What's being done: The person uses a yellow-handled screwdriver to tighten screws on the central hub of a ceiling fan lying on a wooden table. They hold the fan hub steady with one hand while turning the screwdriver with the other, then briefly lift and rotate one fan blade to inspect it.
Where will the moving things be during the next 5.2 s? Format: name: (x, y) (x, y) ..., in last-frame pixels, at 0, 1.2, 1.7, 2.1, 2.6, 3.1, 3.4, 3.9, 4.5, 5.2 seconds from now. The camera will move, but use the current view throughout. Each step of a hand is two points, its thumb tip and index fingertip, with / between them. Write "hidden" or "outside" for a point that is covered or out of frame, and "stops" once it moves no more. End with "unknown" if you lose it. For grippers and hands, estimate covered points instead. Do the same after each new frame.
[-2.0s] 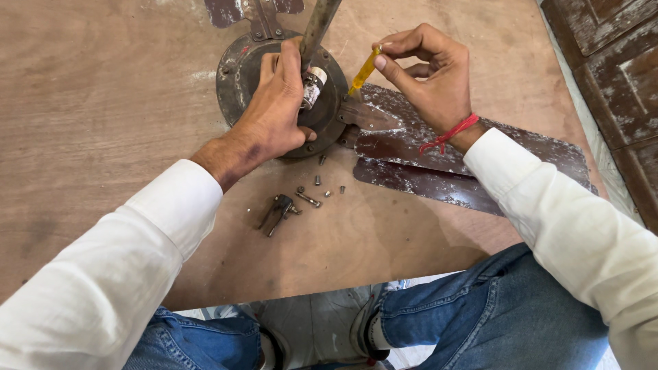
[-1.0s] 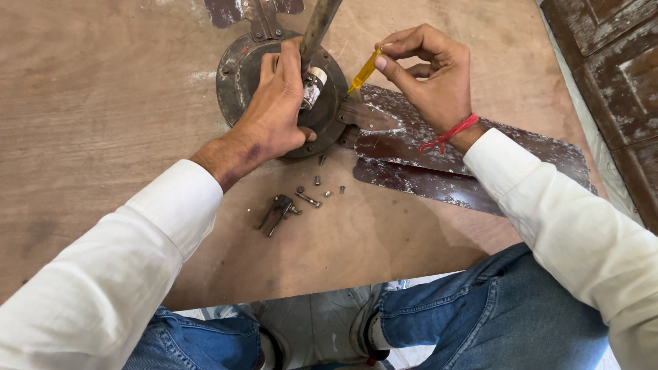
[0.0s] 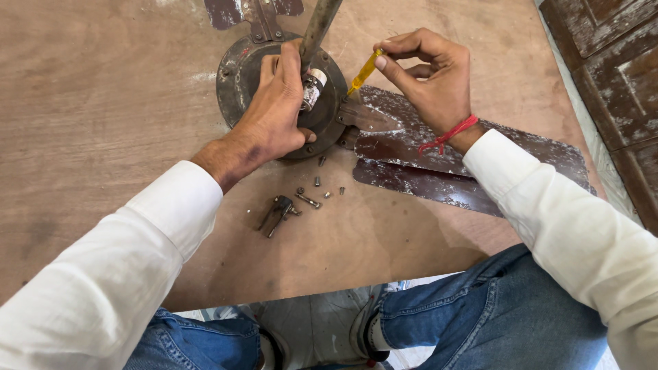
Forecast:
yellow-handled screwdriver: (364, 73) (363, 75) (382, 76) (377, 104) (380, 105) (381, 107) (382, 106) (383, 105) (385, 98) (342, 177)
brown paint-flecked fan blade with bracket: (428, 137) (428, 137) (428, 137) (478, 132) (482, 129) (477, 128) (478, 128) (478, 129) (472, 132) (472, 132)
right hand: (380, 61)/(384, 52) (375, 60)/(379, 44) (396, 47)/(391, 34) (350, 128)/(357, 95) (353, 132)/(355, 97) (352, 135)/(355, 99) (352, 131)/(355, 98) (352, 132)/(353, 99) (352, 127)/(358, 95) (333, 205)/(322, 191)

